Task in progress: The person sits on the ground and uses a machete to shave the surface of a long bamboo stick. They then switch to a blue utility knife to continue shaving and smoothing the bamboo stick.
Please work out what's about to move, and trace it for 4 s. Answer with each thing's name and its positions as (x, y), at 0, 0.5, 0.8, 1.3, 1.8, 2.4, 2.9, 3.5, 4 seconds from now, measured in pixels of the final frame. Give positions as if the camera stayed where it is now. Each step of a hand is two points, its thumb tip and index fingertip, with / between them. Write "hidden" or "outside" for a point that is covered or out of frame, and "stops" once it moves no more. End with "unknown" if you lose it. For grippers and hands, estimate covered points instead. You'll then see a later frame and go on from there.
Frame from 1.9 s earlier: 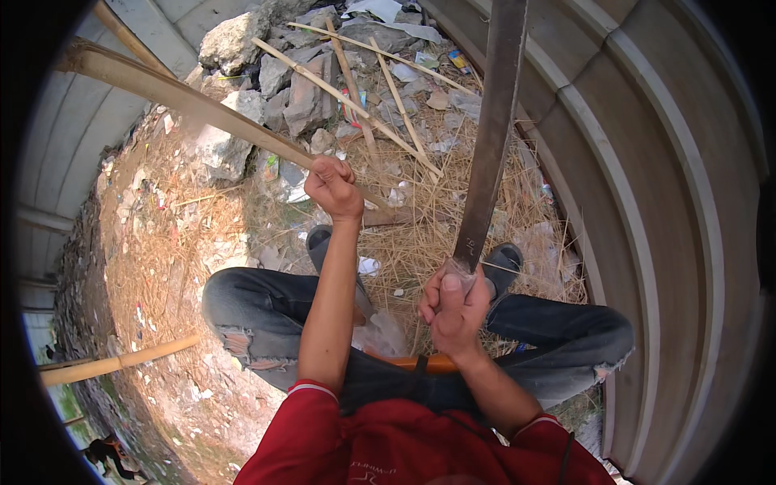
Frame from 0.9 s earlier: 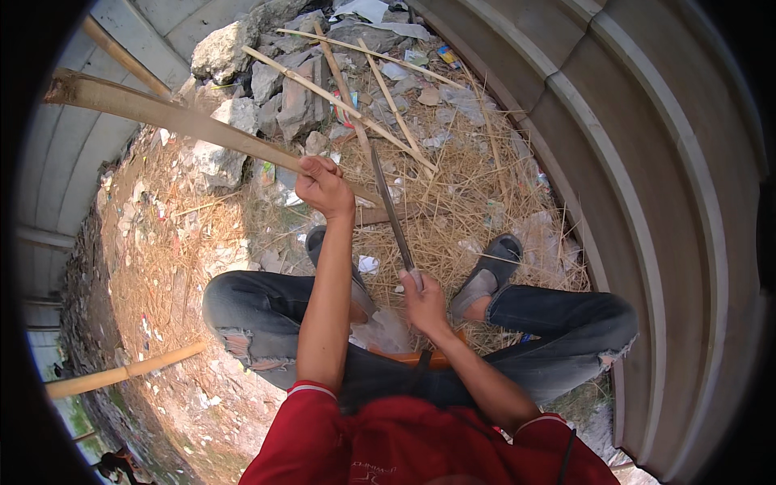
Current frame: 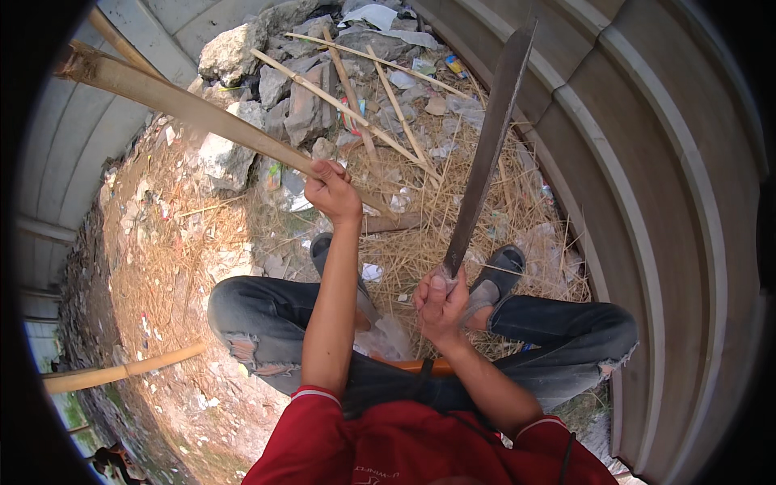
long flat bamboo stick: (297, 161) (288, 164) (296, 161) (298, 163) (293, 171) (291, 173) (287, 175) (284, 173) (283, 171)
machete with dark blade: (480, 176) (480, 172) (422, 276) (406, 268) (410, 228) (397, 247) (401, 249) (400, 254) (408, 240)
left hand: (312, 160)/(337, 173) (298, 166)/(327, 176) (306, 166)/(335, 176) (310, 164)/(339, 174) (303, 172)/(334, 179) (299, 172)/(330, 180) (293, 173)/(323, 179) stops
right hand: (431, 275)/(425, 279) (458, 254)/(449, 265) (418, 306)/(417, 318) (411, 302)/(414, 313) (404, 293)/(406, 300) (406, 293)/(413, 303) (405, 293)/(410, 297) (405, 294)/(410, 307) (409, 301)/(415, 304)

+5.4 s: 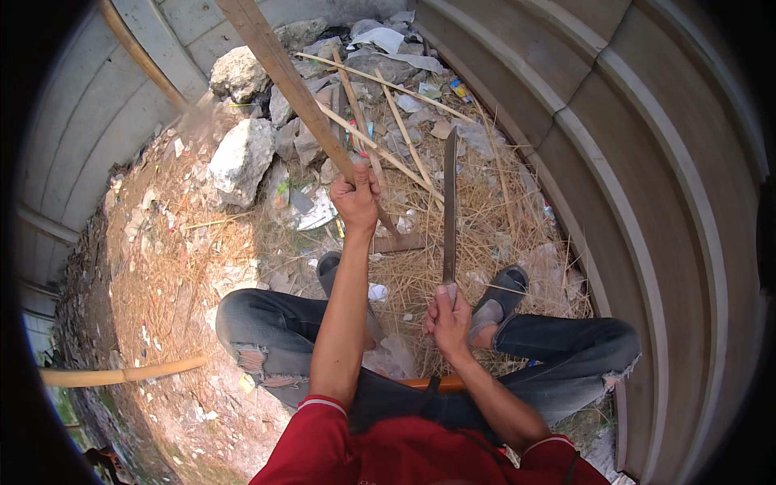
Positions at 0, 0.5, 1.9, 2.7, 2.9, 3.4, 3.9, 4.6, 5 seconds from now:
long flat bamboo stick: (342, 160) (344, 163) (345, 168) (342, 168) (338, 170) (331, 166) (315, 170) (311, 195) (313, 193)
machete with dark blade: (450, 221) (435, 248) (427, 255) (468, 220) (415, 274) (414, 275) (402, 262) (420, 280) (418, 279)
left hand: (360, 162)/(370, 180) (359, 158)/(366, 180) (361, 168)/(367, 190) (358, 167)/(367, 185) (355, 169)/(367, 184) (347, 167)/(357, 183) (328, 170)/(343, 189) (313, 196)/(337, 213) (318, 194)/(342, 212)
right hand: (442, 289)/(437, 301) (432, 301)/(432, 315) (429, 305)/(431, 320) (427, 302)/(432, 307) (419, 321)/(426, 325) (415, 321)/(422, 328) (412, 320)/(421, 316) (418, 315)/(418, 333) (417, 316)/(418, 333)

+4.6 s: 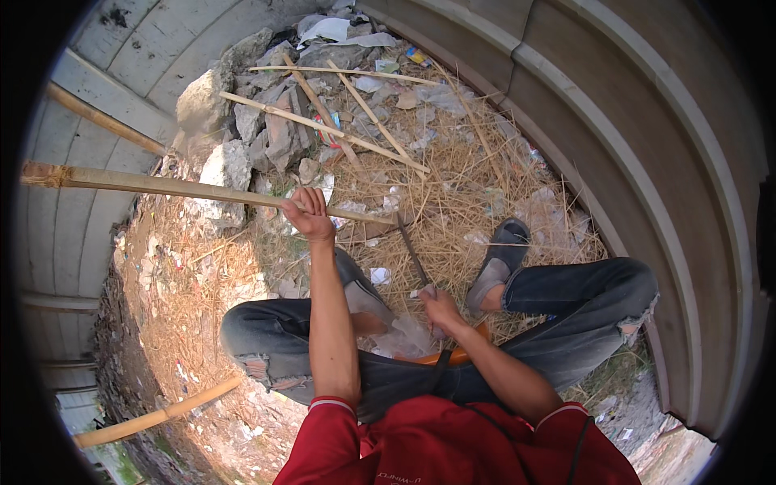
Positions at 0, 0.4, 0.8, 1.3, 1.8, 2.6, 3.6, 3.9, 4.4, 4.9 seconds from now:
long flat bamboo stick: (276, 202) (278, 200) (276, 206) (281, 189) (293, 180) (291, 173) (248, 196) (244, 198) (245, 247) (214, 175)
machete with dark blade: (413, 255) (412, 254) (399, 222) (408, 195) (421, 173) (411, 265) (406, 260) (410, 261) (431, 219) (454, 227)
left hand: (277, 203)/(307, 211) (280, 200)/(311, 210) (276, 199)/(303, 215) (288, 179)/(316, 198) (300, 168)/(329, 188) (298, 164)/(326, 181) (282, 194)/(307, 199) (268, 198)/(294, 193) (217, 248)/(247, 207) (184, 186)/(219, 124)
right hand: (420, 290)/(424, 308) (419, 291)/(424, 308) (412, 276)/(419, 283) (416, 260)/(421, 270) (422, 257)/(427, 267) (412, 300)/(422, 306) (408, 290)/(419, 293) (416, 293)/(421, 291) (423, 267)/(428, 278) (437, 264)/(438, 269)

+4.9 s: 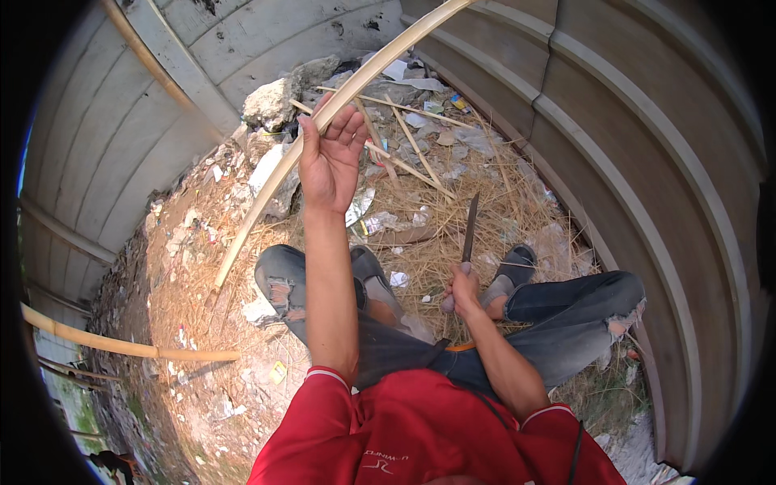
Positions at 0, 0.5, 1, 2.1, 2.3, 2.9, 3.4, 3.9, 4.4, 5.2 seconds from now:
long flat bamboo stick: (318, 124) (356, 94) (354, 145) (335, 138) (346, 146) (333, 152) (316, 134) (366, 124) (374, 112) (352, 109)
machete with dark blade: (469, 236) (456, 239) (458, 240) (456, 242) (453, 240) (454, 237) (436, 192) (501, 115) (563, 99) (606, 62)
left hand: (297, 122)/(329, 96) (338, 102)/(349, 100) (348, 139)/(357, 140) (222, 63)/(281, 81) (263, 64)/(308, 95) (251, 53)/(300, 72) outside outside outside (221, 16)/outside
right hand: (451, 266)/(451, 272) (442, 272)/(443, 278) (442, 273)/(443, 281) (442, 278)/(445, 284) (440, 279)/(443, 284) (441, 277)/(444, 284) (441, 246)/(440, 259) (493, 221)/(475, 242) (556, 192)/(511, 226) (615, 150)/(569, 186)

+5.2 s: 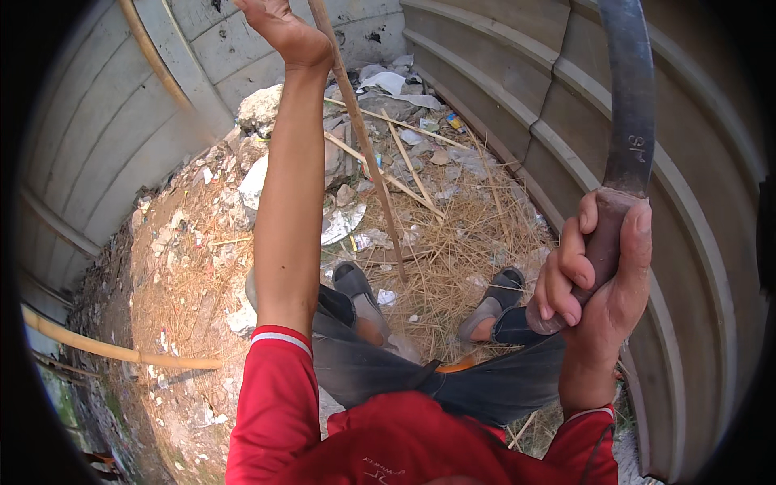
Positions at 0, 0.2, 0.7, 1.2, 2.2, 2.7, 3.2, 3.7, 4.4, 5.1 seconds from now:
long flat bamboo stick: (359, 127) (372, 122) (370, 127) (361, 137) (342, 143) (346, 163) (343, 160) (334, 159) (347, 160) (342, 168)
machete with dark blade: (632, 115) (442, 154) (418, 223) (659, 177) (401, 259) (409, 261) (494, 172) (510, 165) (524, 179) (412, 278)
left hand: (233, 12)/outside outside outside outside outside/(292, 5) (307, 52)/(325, 70) (304, 56)/(319, 72) (287, 58)/(303, 79) (295, 54)/(314, 70) (272, 61)/(297, 75)
right hand: (630, 202)/(582, 232) (481, 255)/(465, 282) (438, 297)/(442, 314) (547, 278)/(501, 277) (424, 317)/(429, 333) (430, 320)/(438, 334) (457, 292)/(449, 303) (492, 266)/(468, 285) (477, 280)/(451, 289) (419, 313)/(421, 330)

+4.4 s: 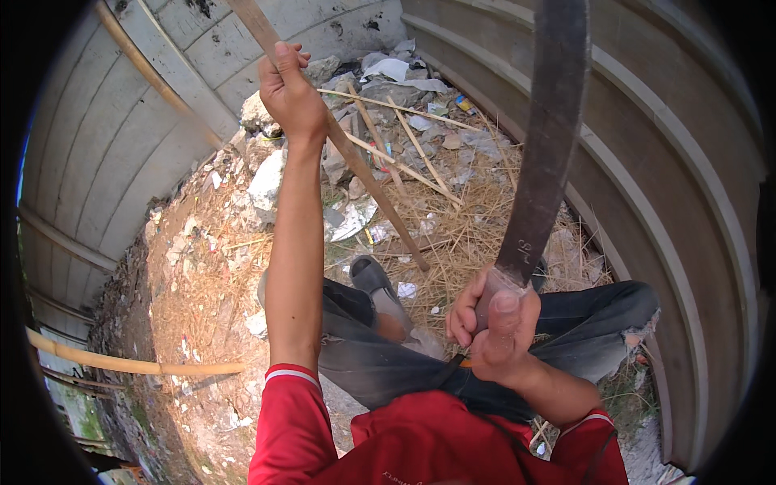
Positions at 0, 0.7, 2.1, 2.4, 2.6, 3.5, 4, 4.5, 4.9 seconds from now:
long flat bamboo stick: (349, 154) (344, 163) (351, 181) (367, 157) (375, 172) (378, 170) (380, 179) (375, 183) (368, 185)
machete with dark blade: (546, 164) (430, 271) (476, 264) (483, 234) (480, 150) (512, 153) (539, 160) (511, 173) (450, 261)
left hand: (279, 48)/(303, 63) (256, 59)/(285, 70) (278, 105)/(304, 115) (303, 80)/(335, 100) (339, 106)/(357, 125) (330, 108)/(354, 123) (319, 112)/(346, 129) (311, 119)/(337, 132) (296, 124)/(325, 135)
right hand: (498, 283)/(471, 291) (440, 308)/(442, 325) (469, 297)/(469, 303) (476, 272)/(479, 281) (482, 225)/(479, 242) (479, 251)/(459, 268) (497, 251)/(470, 255) (508, 245)/(490, 267) (446, 304)/(447, 319)

